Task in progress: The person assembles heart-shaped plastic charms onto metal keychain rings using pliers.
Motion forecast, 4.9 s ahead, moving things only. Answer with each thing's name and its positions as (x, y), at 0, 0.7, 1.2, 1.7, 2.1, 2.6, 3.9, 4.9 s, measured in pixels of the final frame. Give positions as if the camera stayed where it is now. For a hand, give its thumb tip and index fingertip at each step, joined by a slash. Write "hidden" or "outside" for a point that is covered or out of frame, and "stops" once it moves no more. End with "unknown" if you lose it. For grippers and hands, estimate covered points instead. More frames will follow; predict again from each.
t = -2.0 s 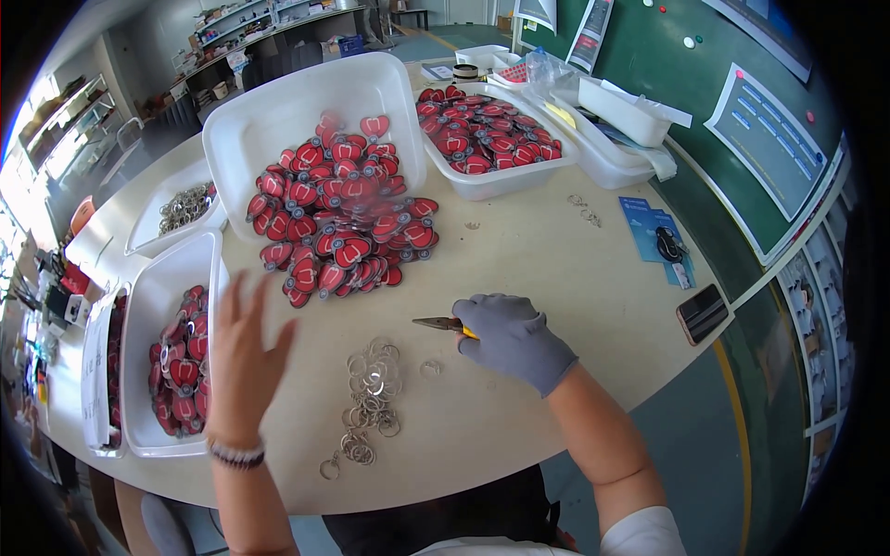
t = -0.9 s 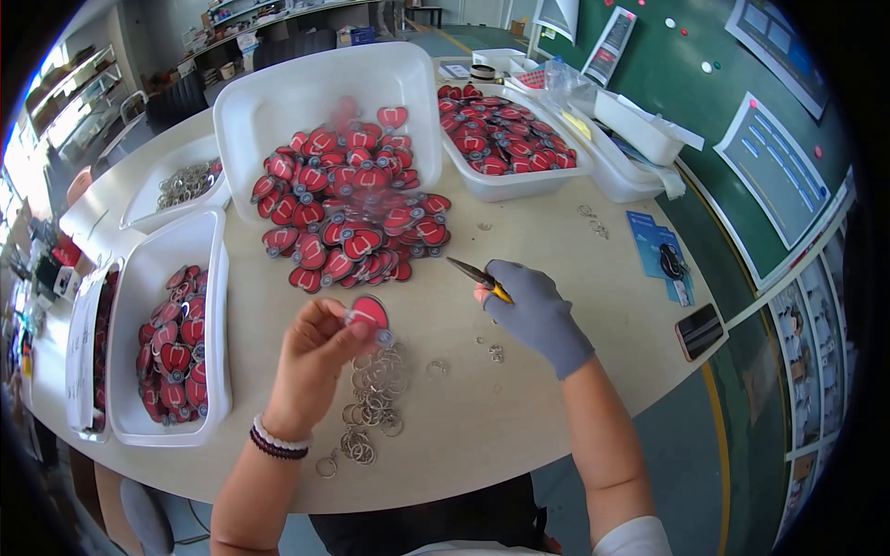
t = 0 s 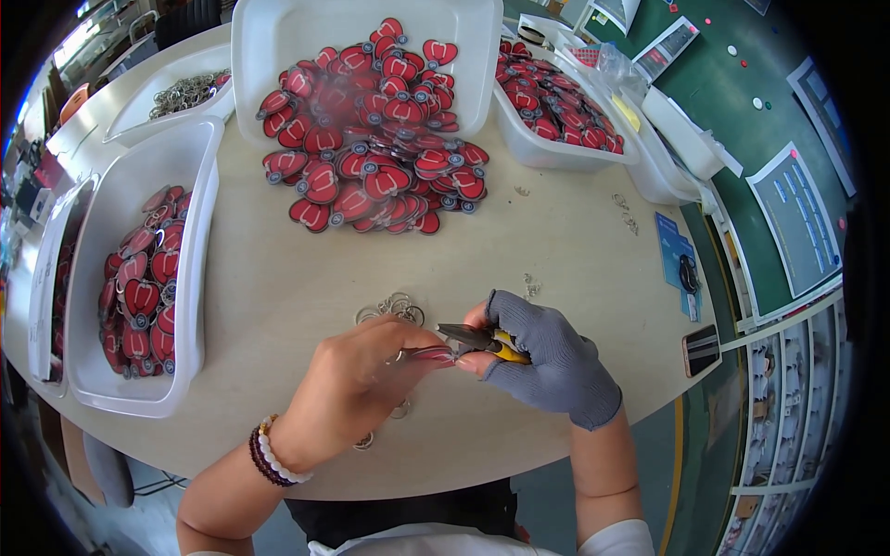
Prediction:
yellow-handled pliers: (481, 339) (482, 324) (399, 416) (524, 328) (531, 316) (479, 349) (448, 345) (493, 302)
red heart charm: (431, 353) (421, 340) (348, 275) (424, 353) (427, 357) (431, 359) (399, 317) hidden
metal key ring with chain: hidden hidden hidden (463, 338) (467, 334) hidden (409, 353) hidden
left hand: (426, 373)/(431, 340) (421, 355)/(430, 338) (352, 273)/(354, 261) (421, 361)/(425, 345) (422, 372)/(428, 356) (418, 364)/(424, 348) (383, 357)/(391, 330) (254, 298)/(249, 243)
right hand: (464, 362)/(470, 329) (436, 347)/(450, 324) (426, 418)/(422, 397) (477, 353)/(483, 341) (482, 347)/(485, 337) (455, 363)/(470, 338) (464, 378)/(443, 311) (510, 317)/(517, 303)

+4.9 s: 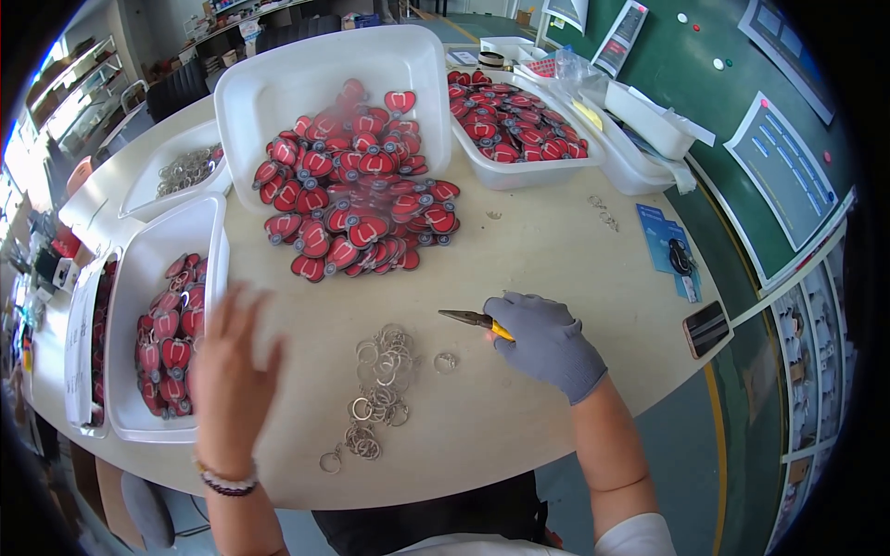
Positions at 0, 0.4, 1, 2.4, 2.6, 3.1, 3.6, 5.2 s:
yellow-handled pliers: (478, 321) (485, 305) (453, 327) (458, 336) (456, 327) (435, 369) (480, 322) (491, 322)
red heart charm: hidden hidden (368, 301) (415, 377) (412, 360) (358, 335) (414, 370) (412, 375)
metal key ring with chain: (446, 361) (446, 361) (446, 361) hidden hidden hidden (445, 344) (446, 354)
left hand: (267, 341)/(257, 297) (342, 278)/(337, 237) (358, 318)/(360, 303) (407, 393)/(417, 368) (415, 372)/(415, 353) (368, 340)/(366, 325) (416, 382)/(412, 371) (405, 383)/(408, 368)
right hand: (496, 332)/(501, 318) (480, 323)/(491, 312) (447, 343)/(454, 325) (443, 379)/(441, 362) (428, 361)/(435, 345) (457, 384)/(459, 361) (462, 353)/(466, 343) (464, 365)/(469, 356)

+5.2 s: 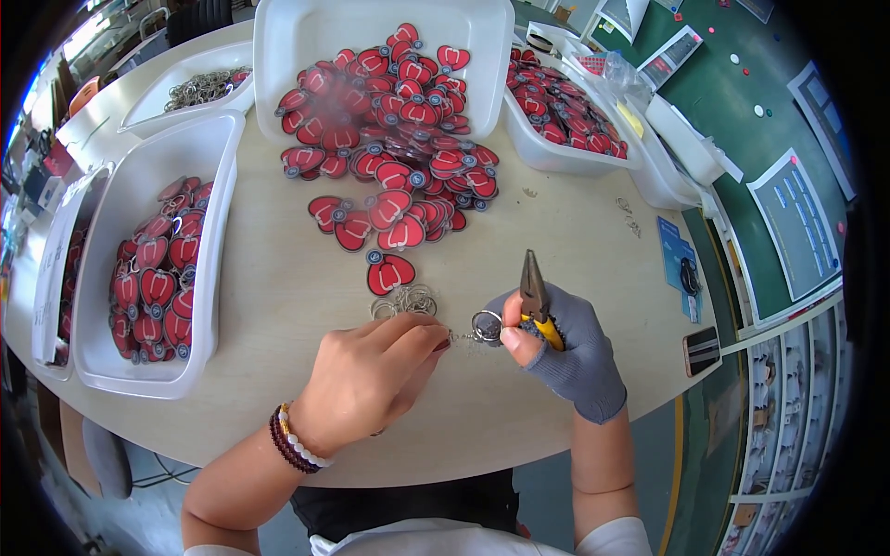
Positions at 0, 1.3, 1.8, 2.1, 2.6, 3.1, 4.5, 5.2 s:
yellow-handled pliers: (535, 299) (527, 301) (499, 331) (483, 331) (465, 335) (469, 343) (473, 343) (483, 393)
red heart charm: (437, 345) (443, 354) (449, 352) (448, 337) (413, 318) (417, 322) hidden hidden
metal key ring with chain: (485, 327) (478, 331) (459, 336) (447, 339) (426, 344) hidden hidden hidden
left hand: (425, 352)/(434, 336) (433, 364)/(442, 350) (430, 363)/(442, 346) (434, 364)/(446, 345) (402, 350)/(413, 319) (404, 359)/(417, 333) (397, 360)/(418, 332) (388, 401)/(413, 395)
right hand: (500, 341)/(506, 332) (497, 341)/(503, 332) (482, 347)/(493, 326) (459, 351)/(473, 332) (468, 353)/(471, 316) (472, 359)/(484, 341) (481, 362)/(497, 344) (502, 413)/(522, 387)

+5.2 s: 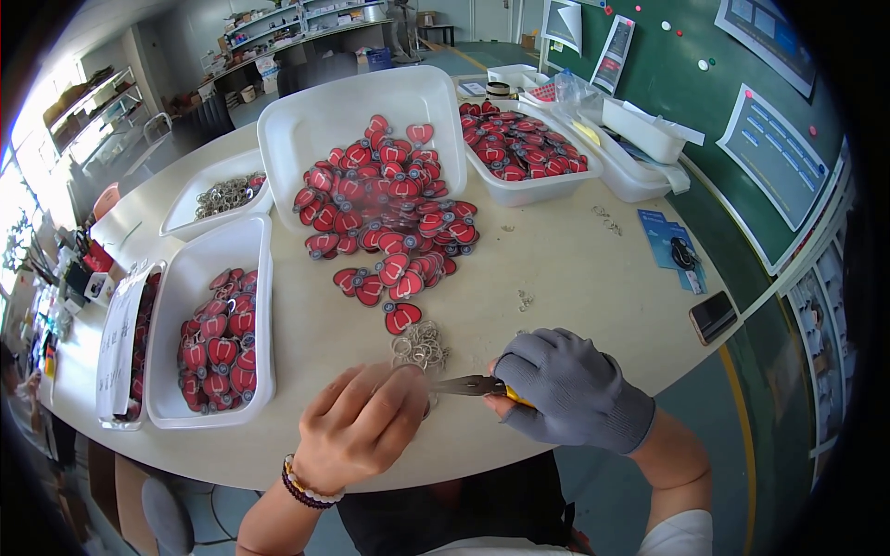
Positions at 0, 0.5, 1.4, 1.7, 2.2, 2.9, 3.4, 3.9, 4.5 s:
yellow-handled pliers: (478, 386) (477, 403) (503, 329) (541, 304) (517, 320) (490, 327) (486, 322) (442, 336) (468, 331)
red heart charm: (402, 317) (402, 317) (402, 317) (402, 317) (402, 317) (390, 321) (398, 332) (409, 345) (419, 342)
left hand: (402, 398)/(416, 387) (404, 420)/(417, 410) (375, 327)/(368, 285) (394, 317)/(387, 285) (398, 327)/(388, 291) (392, 336)/(392, 299) (382, 318)/(383, 306) (423, 358)/(423, 344) (438, 363)/(437, 354)
right hand: (499, 401)/(509, 376) (503, 416)/(511, 393) (514, 345)/(522, 324) (545, 323)/(544, 313) (521, 335)/(531, 324) (499, 335)/(504, 320) (481, 336)/(487, 324) (435, 349)/(440, 329) (455, 352)/(460, 352)

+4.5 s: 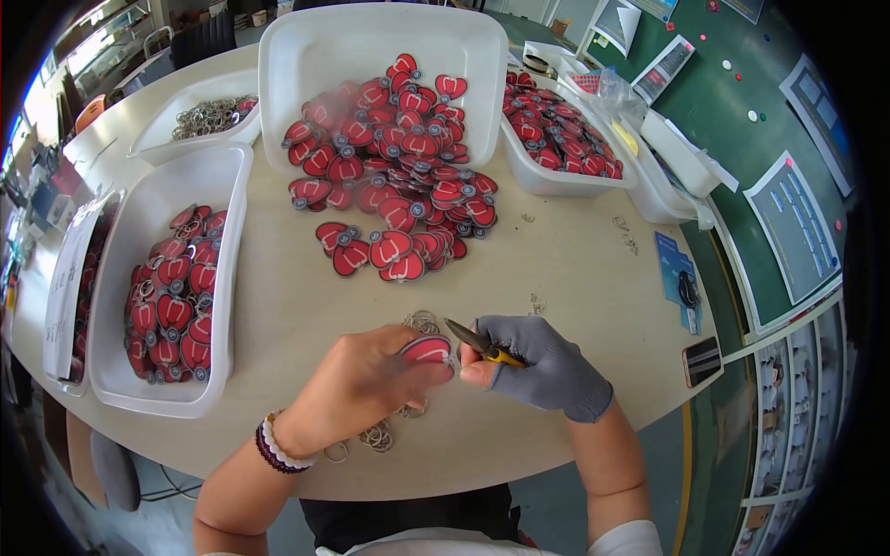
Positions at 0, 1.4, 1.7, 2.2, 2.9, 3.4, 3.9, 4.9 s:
yellow-handled pliers: (483, 345) (497, 311) (518, 303) (524, 306) (461, 349) (460, 352) (451, 350) (518, 333)
red heart charm: (426, 352) (410, 342) (435, 361) (427, 355) (413, 353) (416, 349) (407, 346) hidden
metal key ring with chain: hidden (462, 343) (471, 336) (477, 337) (433, 362) (433, 365) (424, 365) hidden
left hand: (441, 378)/(438, 362) (420, 348)/(416, 346) (440, 373)/(439, 362) (433, 365)/(432, 353) (397, 367)/(412, 329) (397, 363)/(412, 333) (394, 359)/(406, 336) (385, 274)/(384, 227)
right hand: (464, 369)/(466, 366) (470, 339)/(472, 336) (485, 329)/(483, 325) (492, 332)/(489, 329) (459, 364)/(464, 336) (457, 367)/(475, 355) (450, 363)/(468, 347) (527, 347)/(533, 339)

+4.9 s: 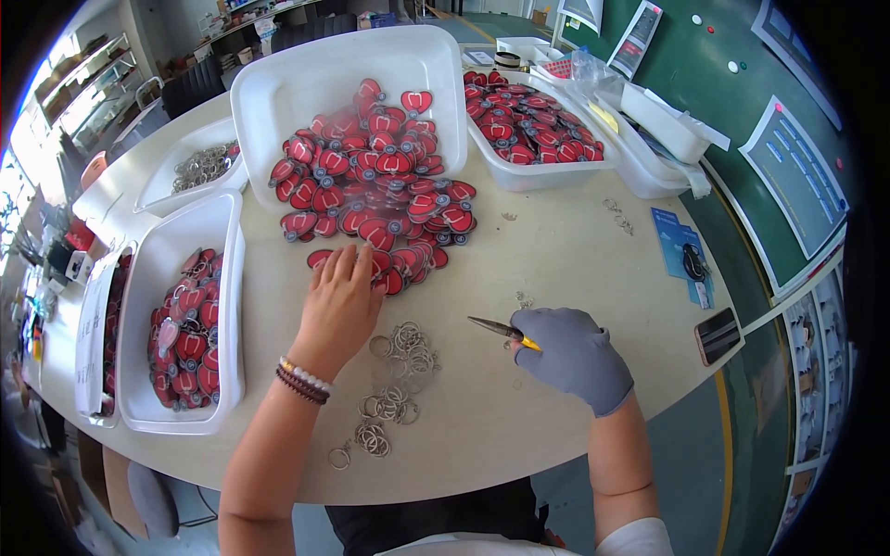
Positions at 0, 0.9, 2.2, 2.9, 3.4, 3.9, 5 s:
yellow-handled pliers: (506, 331) (489, 342) (460, 333) (467, 345) (493, 317) (492, 313) (458, 357)
red heart charm: hidden (433, 374) (420, 362) (377, 330) (430, 364) (428, 368) (389, 341)
metal key ring with chain: hidden hidden hidden (433, 360) (450, 343) (453, 340) (409, 363)
left hand: (374, 290)/(366, 247) (431, 389)/(431, 377) (423, 373)/(423, 358) (389, 333)/(388, 324) (425, 373)/(424, 364) (428, 375)/(425, 367) (386, 372)/(386, 342)
right hand: (517, 344)/(523, 335) (470, 367)/(473, 356) (436, 361)/(446, 350) (447, 366)/(451, 358) (465, 344)/(465, 338) (465, 343)/(467, 337) (461, 384)/(434, 331)

